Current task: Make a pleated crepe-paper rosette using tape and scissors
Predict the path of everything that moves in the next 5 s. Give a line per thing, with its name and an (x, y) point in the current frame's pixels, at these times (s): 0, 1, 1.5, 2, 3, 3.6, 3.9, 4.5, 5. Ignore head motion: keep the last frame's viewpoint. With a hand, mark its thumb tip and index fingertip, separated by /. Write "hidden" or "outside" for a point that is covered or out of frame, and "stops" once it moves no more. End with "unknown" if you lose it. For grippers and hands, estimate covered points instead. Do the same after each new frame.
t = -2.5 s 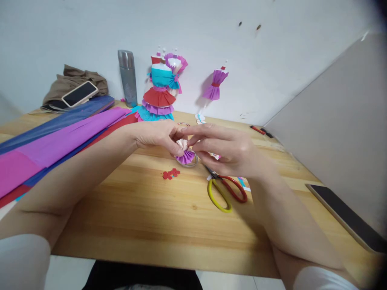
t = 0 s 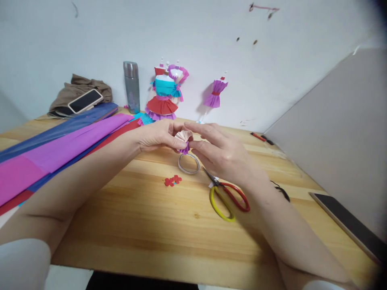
left hand: (191, 152)/(188, 142) (190, 149)/(188, 137) (189, 150)/(185, 138) (191, 150)/(188, 137) (184, 146)/(197, 131) (195, 135)/(189, 136) (194, 133)/(187, 134) (192, 138)/(196, 133) (188, 128)/(188, 128)
right hand: (193, 147)/(187, 153) (194, 146)/(189, 146) (191, 145)/(188, 147) (192, 143)/(191, 146) (192, 144)/(187, 145) (192, 144)/(185, 144) (191, 142)/(187, 143) (193, 142)/(187, 143) (190, 140)/(181, 142)

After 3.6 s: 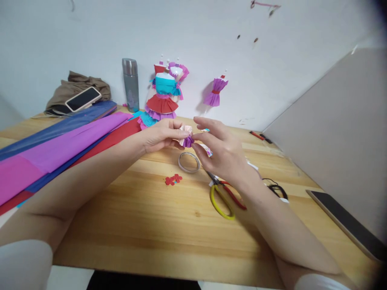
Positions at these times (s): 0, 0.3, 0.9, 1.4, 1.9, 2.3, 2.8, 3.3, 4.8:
left hand: (197, 134)/(190, 135) (195, 132)/(187, 133) (194, 138)/(197, 132) (189, 127)/(189, 127) (187, 134)/(186, 131) (186, 136)/(186, 131) (185, 137)/(185, 131) (187, 134)/(185, 127) (189, 137)/(189, 129)
right hand: (193, 143)/(186, 143) (192, 141)/(187, 142) (194, 141)/(188, 142) (191, 139)/(182, 141) (191, 140)/(182, 140) (190, 141)/(179, 140) (190, 142)/(179, 139) (193, 140)/(179, 133) (195, 138)/(188, 131)

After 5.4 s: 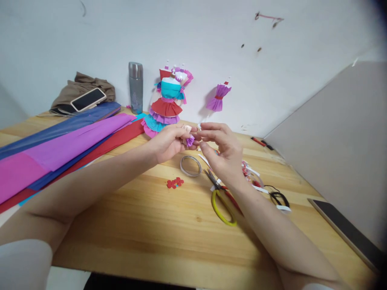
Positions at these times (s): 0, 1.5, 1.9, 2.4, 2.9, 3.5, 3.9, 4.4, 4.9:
cream and purple pleated paper rosette: (189, 137) (194, 141) (195, 141) (198, 134) (199, 135) (200, 140) (201, 143) (201, 141) (199, 138)
right hand: (199, 142)/(193, 137) (190, 147)/(192, 147) (194, 148)/(193, 146) (205, 139)/(209, 143) (203, 142)/(207, 142) (198, 143)/(206, 148) (201, 144)/(210, 151) (204, 141)/(214, 149) (204, 141)/(213, 149)

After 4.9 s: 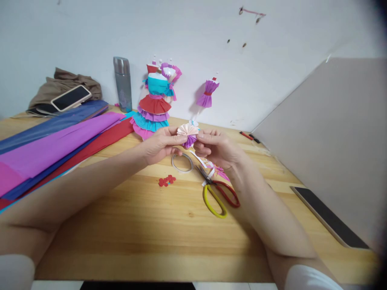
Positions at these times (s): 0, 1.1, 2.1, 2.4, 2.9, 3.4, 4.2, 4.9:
cream and purple pleated paper rosette: (187, 135) (186, 136) (185, 136) (186, 136) (185, 136) (187, 141) (185, 140) (186, 148)
left hand: (192, 139)/(191, 135) (193, 142)/(188, 138) (191, 141)/(187, 139) (191, 140)/(187, 138) (190, 140)/(187, 139) (191, 147)/(188, 145) (189, 144)/(188, 142) (187, 153)/(187, 152)
right hand: (192, 138)/(201, 146) (191, 135)/(199, 143) (189, 134)/(198, 141) (185, 135)/(197, 143) (183, 136)/(195, 142) (187, 138)/(196, 142) (183, 138)/(195, 143) (184, 142)/(194, 147)

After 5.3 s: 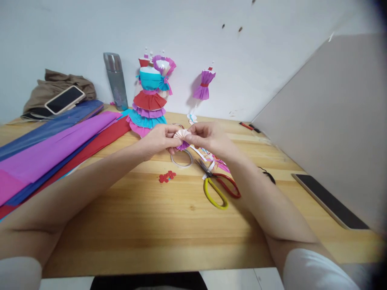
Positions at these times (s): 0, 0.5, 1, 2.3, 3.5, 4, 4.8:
cream and purple pleated paper rosette: (183, 139) (184, 131) (179, 130) (179, 136) (166, 148) (162, 153) (156, 160)
left hand: (184, 146)/(186, 141) (190, 143)/(190, 135) (185, 139)/(181, 137) (178, 142)/(172, 144) (170, 153)/(171, 148) unknown
right hand: (178, 138)/(191, 142) (181, 132)/(189, 137) (176, 133)/(181, 136) (178, 135)/(181, 139) (190, 125)/(200, 137) (184, 129)/(193, 137) (174, 142)/(183, 154)

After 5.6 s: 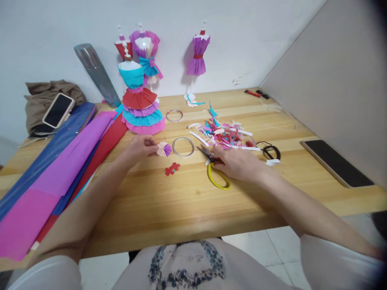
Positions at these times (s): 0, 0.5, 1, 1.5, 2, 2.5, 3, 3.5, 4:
cream and purple pleated paper rosette: (164, 149) (172, 143) (188, 136) (186, 132) (181, 135) (177, 133) (175, 133) (178, 134) (178, 134)
scissors with yellow and red handles: (218, 166) (228, 156) (218, 126) (203, 117) (199, 124) (210, 133) (203, 140) stops
left hand: (161, 149)/(155, 148) (170, 141)/(166, 133) (182, 132)/(184, 114) (188, 130)/(184, 119) (187, 131)/(186, 134) (182, 130)/(182, 131) (183, 131)/(180, 132) (186, 135)/(182, 134) (186, 134)/(183, 136)
right hand: (217, 163)/(211, 152) (225, 160)/(227, 155) (201, 130)/(207, 122) (183, 125)/(197, 116) (181, 130)/(195, 120) (190, 140)/(197, 134) (187, 150)/(190, 139) (187, 150)/(190, 140) (187, 150)/(196, 142)

